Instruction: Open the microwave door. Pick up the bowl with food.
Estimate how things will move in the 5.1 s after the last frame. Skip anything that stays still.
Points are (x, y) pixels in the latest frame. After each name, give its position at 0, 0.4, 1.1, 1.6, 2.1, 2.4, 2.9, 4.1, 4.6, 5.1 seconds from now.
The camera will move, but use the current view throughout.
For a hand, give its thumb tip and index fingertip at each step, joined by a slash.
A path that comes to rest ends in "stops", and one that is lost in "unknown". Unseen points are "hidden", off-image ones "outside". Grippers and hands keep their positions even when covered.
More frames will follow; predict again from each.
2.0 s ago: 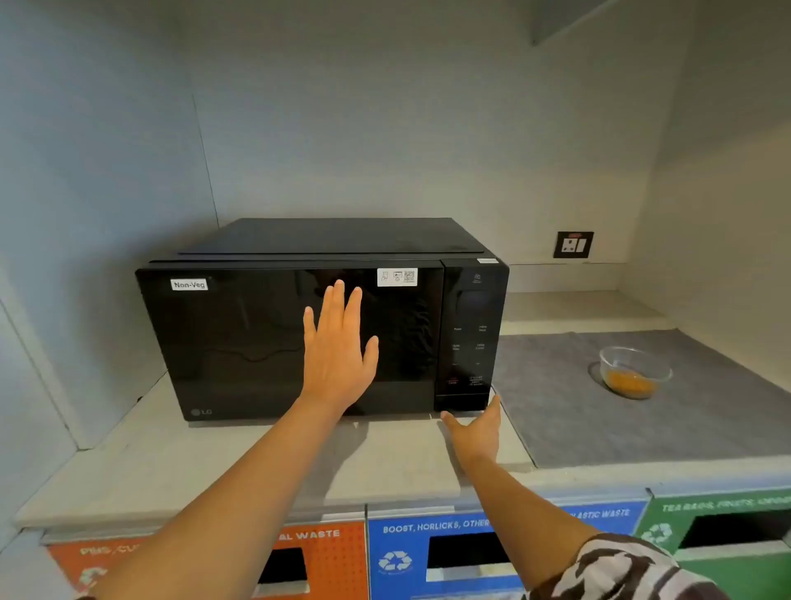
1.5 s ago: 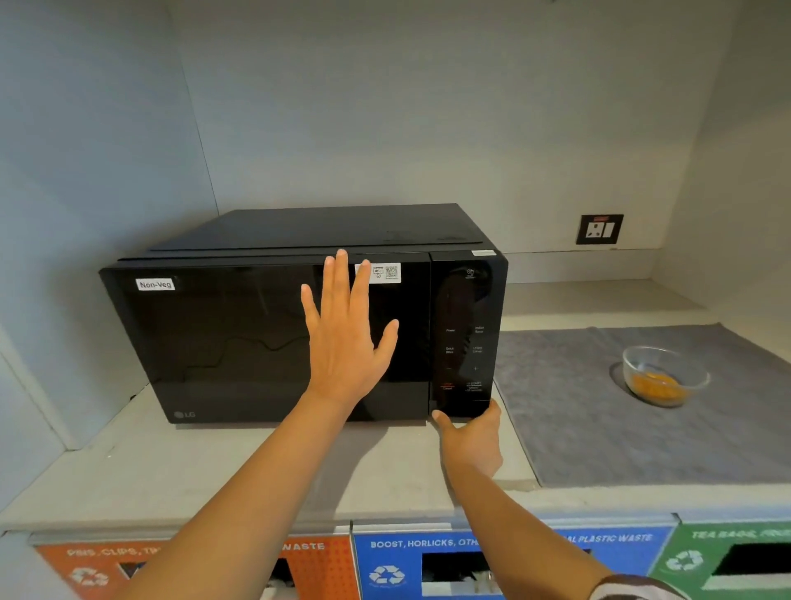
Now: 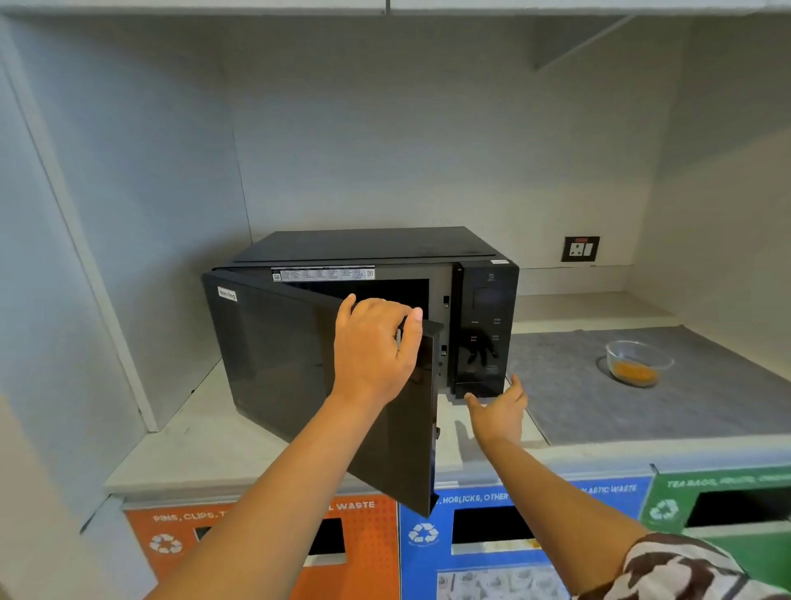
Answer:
black microwave door: (315, 377) (280, 402) (222, 420) (158, 450) (149, 451) (136, 436) stops
left hand: (413, 302)/(416, 333) (397, 347)/(381, 370) (196, 459)/(162, 390) outside outside (198, 492)/(170, 420) (459, 437)/(445, 417) (596, 369)/(595, 365) (590, 350)/(594, 347) (596, 340)/(605, 343)
right hand: (467, 395)/(510, 378) (452, 446)/(490, 419) (394, 568)/(436, 508) outside/(397, 541) outside/(388, 515) (390, 585)/(432, 504) (537, 480)/(570, 435) (669, 378)/(675, 376) (675, 360)/(663, 357) (673, 348)/(643, 346)

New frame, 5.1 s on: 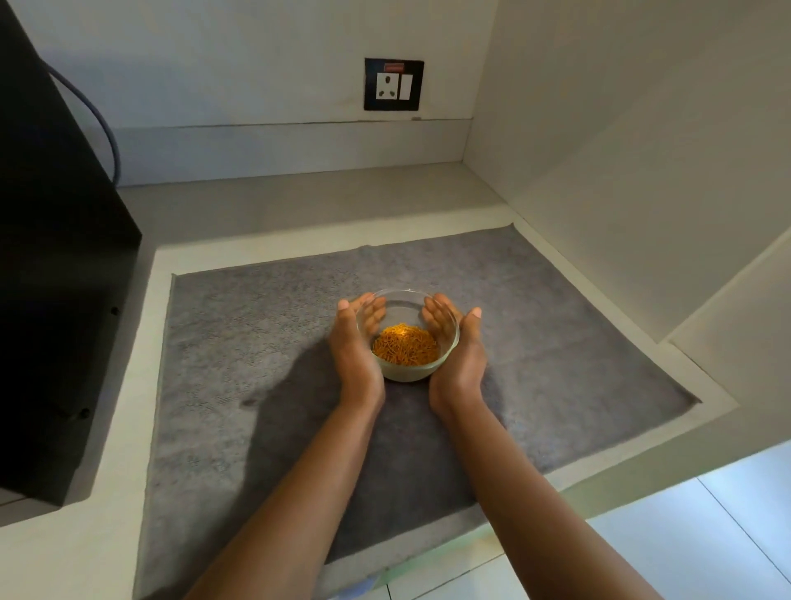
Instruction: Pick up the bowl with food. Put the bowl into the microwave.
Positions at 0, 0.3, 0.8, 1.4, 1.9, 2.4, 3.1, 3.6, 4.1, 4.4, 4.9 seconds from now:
glass bowl with orange food: (407, 336) (393, 323) (265, 408) hidden hidden hidden outside outside outside outside outside
left hand: (343, 300)/(371, 294) (321, 282)/(359, 273) (141, 310)/(227, 296) unknown
right hand: (470, 307)/(430, 297) (460, 289)/(419, 279) (377, 331)/(338, 306) unknown

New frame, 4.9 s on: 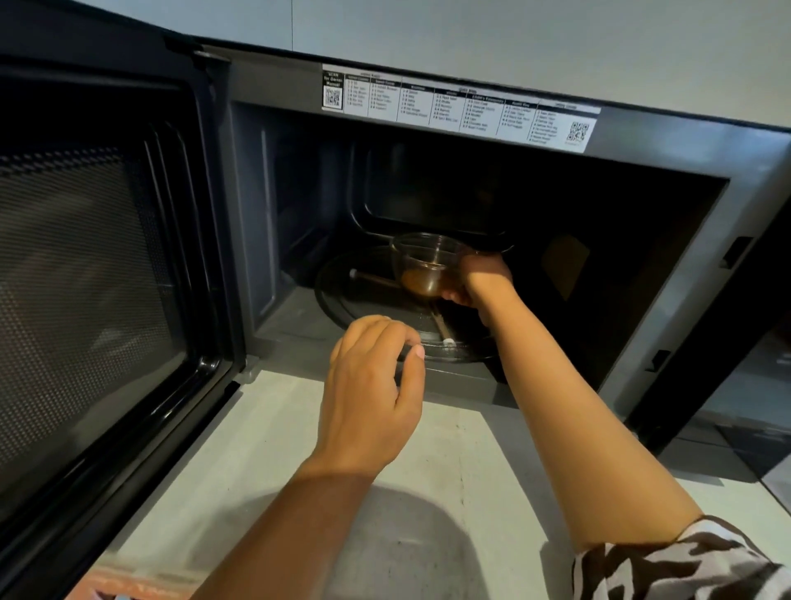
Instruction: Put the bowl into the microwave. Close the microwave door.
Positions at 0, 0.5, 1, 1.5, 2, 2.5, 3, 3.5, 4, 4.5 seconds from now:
black microwave door: (99, 297) (99, 297) (99, 297) (99, 297) (99, 297) (6, 497) (329, 412) (404, 317) (400, 290) (397, 288)
left hand: (413, 341)/(422, 346) (408, 357)/(415, 350) (520, 273)/(524, 254) (657, 213)/(588, 152) unknown
right hand: (458, 254)/(454, 262) (480, 229)/(485, 233) (523, 197)/(514, 205) (701, 115)/(647, 132) unknown

